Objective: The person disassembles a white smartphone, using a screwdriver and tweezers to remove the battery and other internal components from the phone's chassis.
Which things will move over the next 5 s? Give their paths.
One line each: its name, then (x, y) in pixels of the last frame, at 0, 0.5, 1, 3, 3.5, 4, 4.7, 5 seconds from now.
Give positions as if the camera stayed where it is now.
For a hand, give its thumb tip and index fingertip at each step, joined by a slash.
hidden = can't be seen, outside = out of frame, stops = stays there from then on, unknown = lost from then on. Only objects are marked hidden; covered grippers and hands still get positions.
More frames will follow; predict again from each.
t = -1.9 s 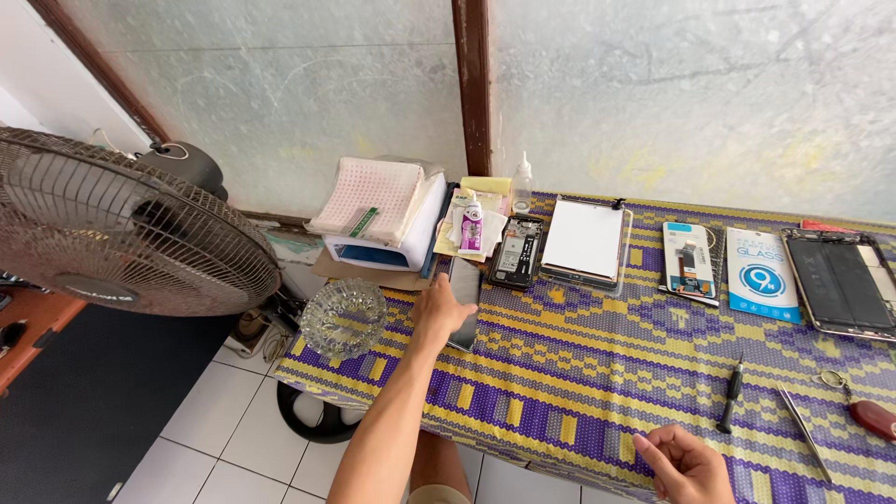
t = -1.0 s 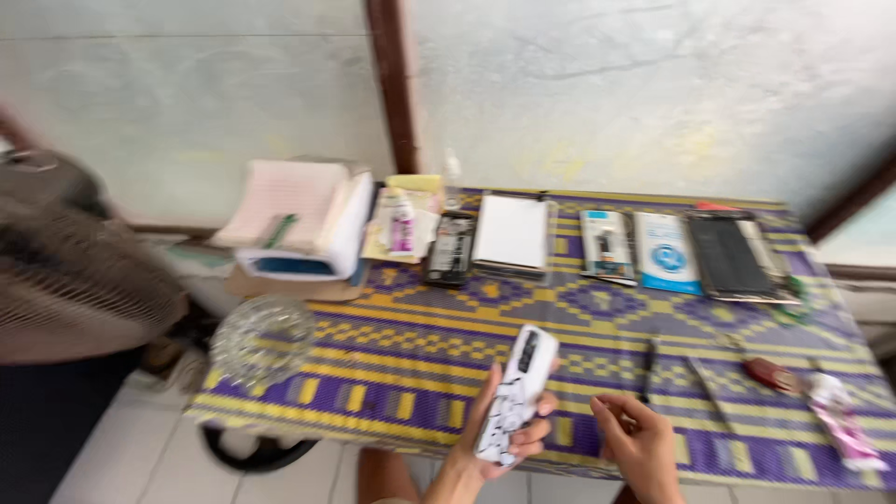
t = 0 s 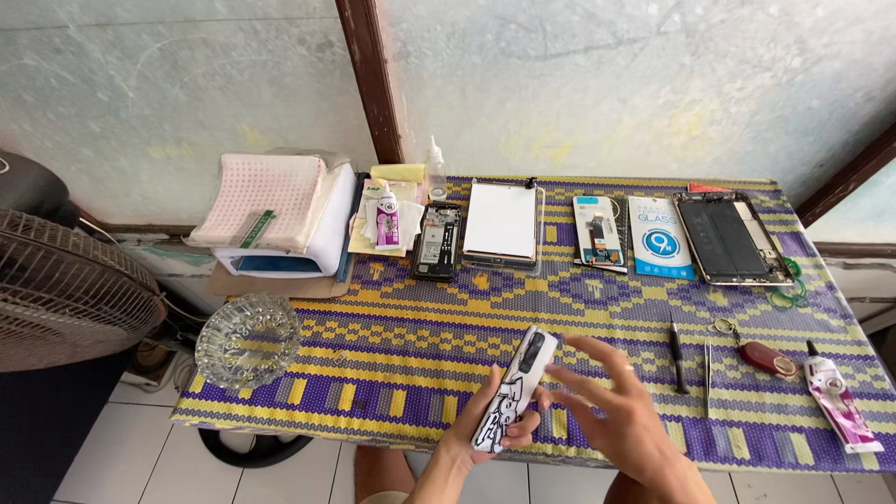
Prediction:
white smartphone: (514, 389) (519, 402) (515, 386) (494, 388) (483, 387) (488, 379) (496, 393) (493, 391)
phone back cover: (512, 389) (520, 399) (535, 393) (566, 356) stops
black precision screwdriver: (678, 356) (678, 356) (678, 356) (678, 356) (678, 356) (678, 356) (669, 339) (618, 350)
left hand: (500, 372)/(549, 389) (535, 416)/(555, 405) (519, 396)/(545, 396) (483, 399)/(532, 372) (483, 400)/(518, 358) (485, 397)/(519, 358) (498, 402)/(523, 360) (489, 397)/(521, 357)
right hand: (559, 404)/(551, 377) (539, 400)/(544, 384) (545, 397)/(556, 379) unknown

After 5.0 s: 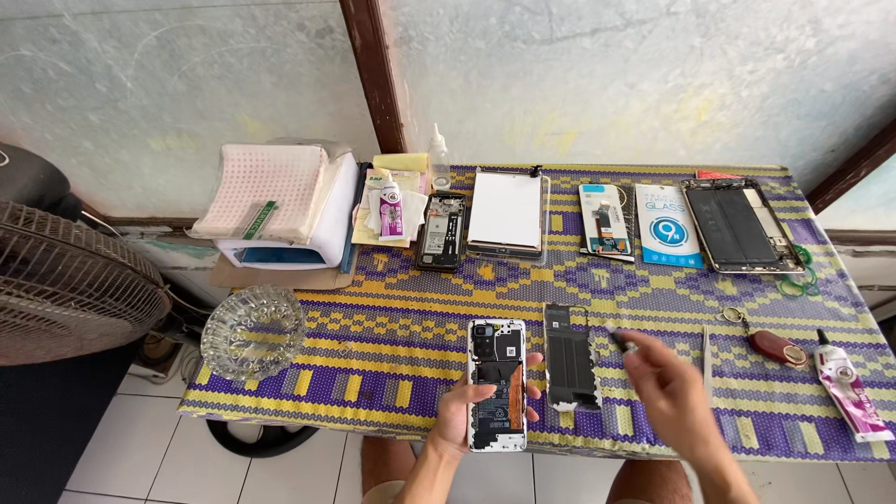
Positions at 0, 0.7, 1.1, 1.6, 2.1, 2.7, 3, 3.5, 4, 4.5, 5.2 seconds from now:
white smartphone: (497, 385) (500, 385) (508, 390) (514, 393) (513, 391) (515, 390) (514, 389) stops
black precision screwdriver: (626, 346) (576, 390) (560, 380) (562, 371) (560, 369) (570, 371) (558, 368) (557, 370) (559, 373) (596, 360) (598, 353)
left hand: (494, 392)/(525, 351) (502, 396)/(528, 360) (523, 412)/(540, 372) (528, 414)/(548, 374) (528, 412)/(548, 371) (528, 413)/(546, 366) (528, 414)/(544, 364) (530, 419)/(541, 389) (529, 418)/(539, 387) (524, 399)/(537, 358) (519, 397)/(536, 358)
right hand: (629, 372)/(615, 346) (568, 404)/(562, 380) (573, 386)/(572, 399) (560, 377)/(583, 396) (568, 380)/(577, 390) (566, 391)/(562, 373) (563, 385)/(562, 372) (564, 385)/(537, 371) (564, 389)/(538, 374) (582, 373)/(559, 360) (599, 370)/(570, 336)

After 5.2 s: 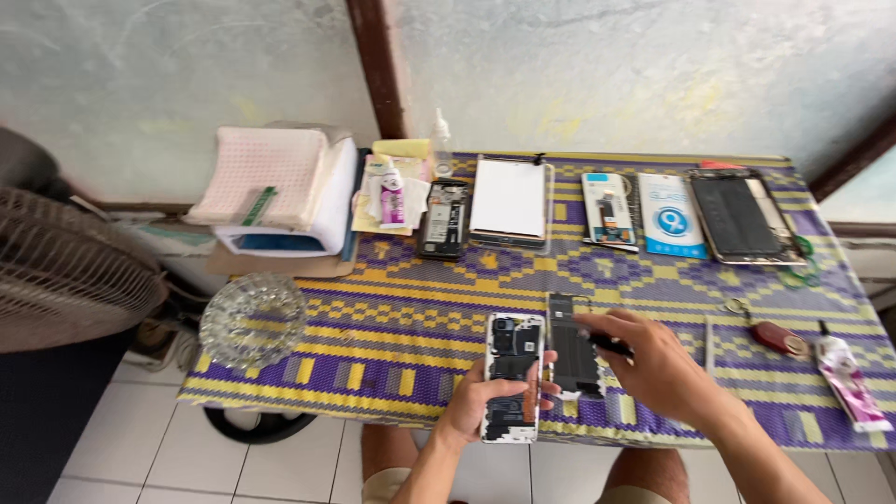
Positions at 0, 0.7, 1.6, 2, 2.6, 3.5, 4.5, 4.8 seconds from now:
black precision screwdriver: (603, 342) (566, 377) (553, 366) (550, 360) (551, 361) (616, 342) (608, 353) (610, 340)
left hand: (524, 386)/(541, 347) (525, 390)/(547, 359) (540, 397)/(555, 383) (539, 396)/(554, 378) (539, 396)/(552, 377) (534, 391)/(552, 356) stops
right hand: (604, 359)/(575, 325) (553, 387)/(544, 363) (558, 385)/(550, 374) (551, 373)/(569, 385) (555, 381)/(552, 361) (596, 357)/(583, 339) (594, 364)/(585, 347) (613, 350)/(594, 332)

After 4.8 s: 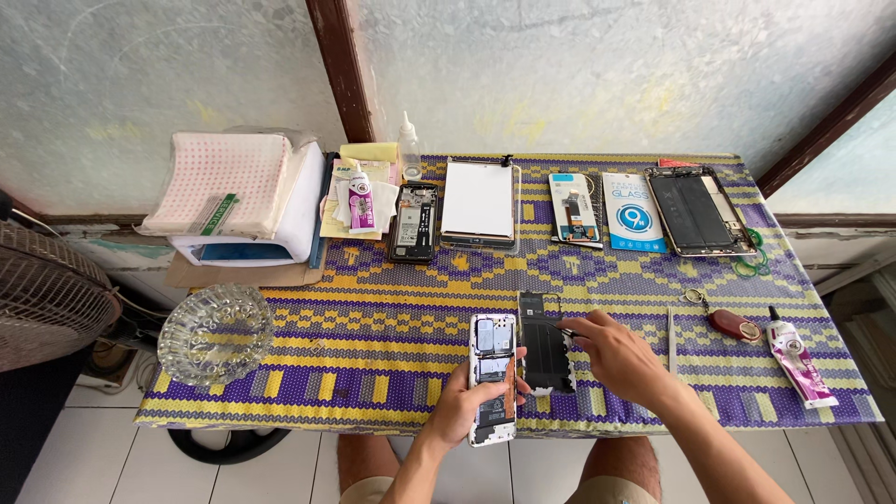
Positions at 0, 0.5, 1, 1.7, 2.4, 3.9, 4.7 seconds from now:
black precision screwdriver: (578, 335) (570, 332) (527, 371) (520, 366) (512, 362) (526, 365) (520, 369)
left hand: (507, 389)/(520, 354) (505, 388)/(519, 353) (506, 389)/(521, 358) (510, 388)/(501, 334) (514, 394)/(511, 341) (515, 393)/(514, 346) (513, 394)/(507, 339)
right hand: (581, 345)/(563, 328) (603, 354)/(556, 321) (526, 387)/(513, 367) (516, 379)/(516, 373) (514, 372)/(509, 368) (524, 380)/(509, 366) (520, 385)/(489, 370)

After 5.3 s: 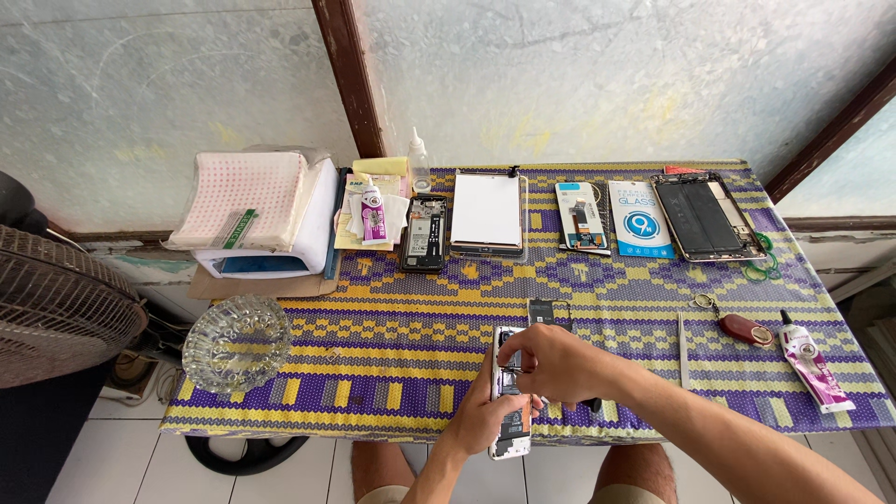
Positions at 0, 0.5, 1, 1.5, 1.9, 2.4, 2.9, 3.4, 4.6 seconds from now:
black precision screwdriver: (539, 379) (543, 380) (568, 392) (572, 394) (586, 327) (570, 328) (579, 340) (530, 355) (533, 352)
left hand: (526, 398)/(519, 348) (526, 397)/(522, 348) (526, 398)/(523, 350) (526, 396)/(525, 353) (512, 390)/(508, 342) (514, 390)/(514, 348) (509, 397)/(519, 353) (513, 402)/(521, 373) (524, 402)/(499, 327)
right hand: (527, 383)/(501, 375) (521, 381)/(503, 377) (523, 381)/(504, 375) (523, 384)/(506, 375) (579, 336)/(568, 327) (571, 359)/(549, 329) (575, 356)/(553, 328) (534, 365)/(516, 353) (534, 357)/(547, 375)

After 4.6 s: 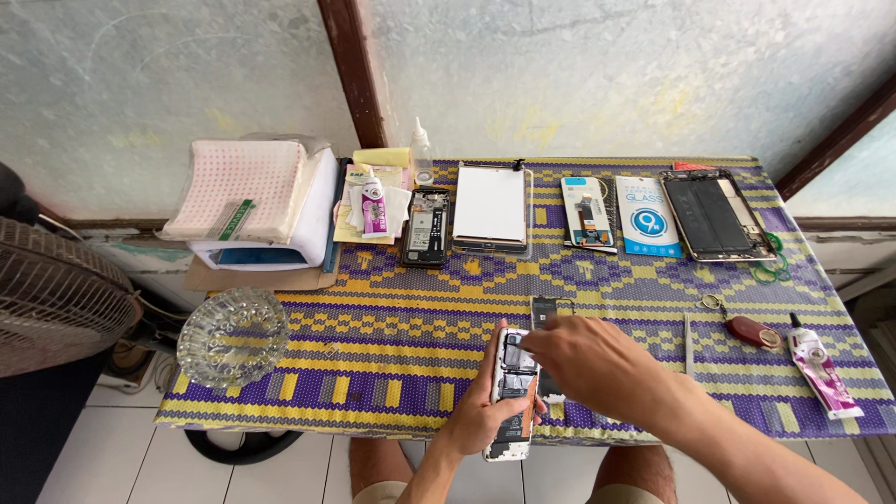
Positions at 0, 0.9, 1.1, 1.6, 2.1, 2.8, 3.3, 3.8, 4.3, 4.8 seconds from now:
black precision screwdriver: (539, 353) (531, 342) (535, 345) (529, 352) (554, 339) (587, 323) (577, 345) (587, 347) (564, 354) (558, 355)
left hand: (528, 404)/(504, 326) (523, 400)/(500, 327) (514, 389)/(497, 327) (513, 386)/(506, 332) (516, 387)/(512, 332) (499, 375)/(489, 325) (504, 381)/(496, 328) (505, 385)/(500, 329) (505, 389)/(506, 332) (512, 390)/(509, 334)
right hand: (539, 357)/(553, 376) (532, 363)/(546, 356) (531, 366)/(527, 344) (544, 369)/(523, 361) (544, 361)/(510, 347) (573, 335)/(554, 318) (570, 353)/(552, 334) (582, 363)/(563, 334) (561, 367)/(548, 347) (558, 368)/(543, 349)

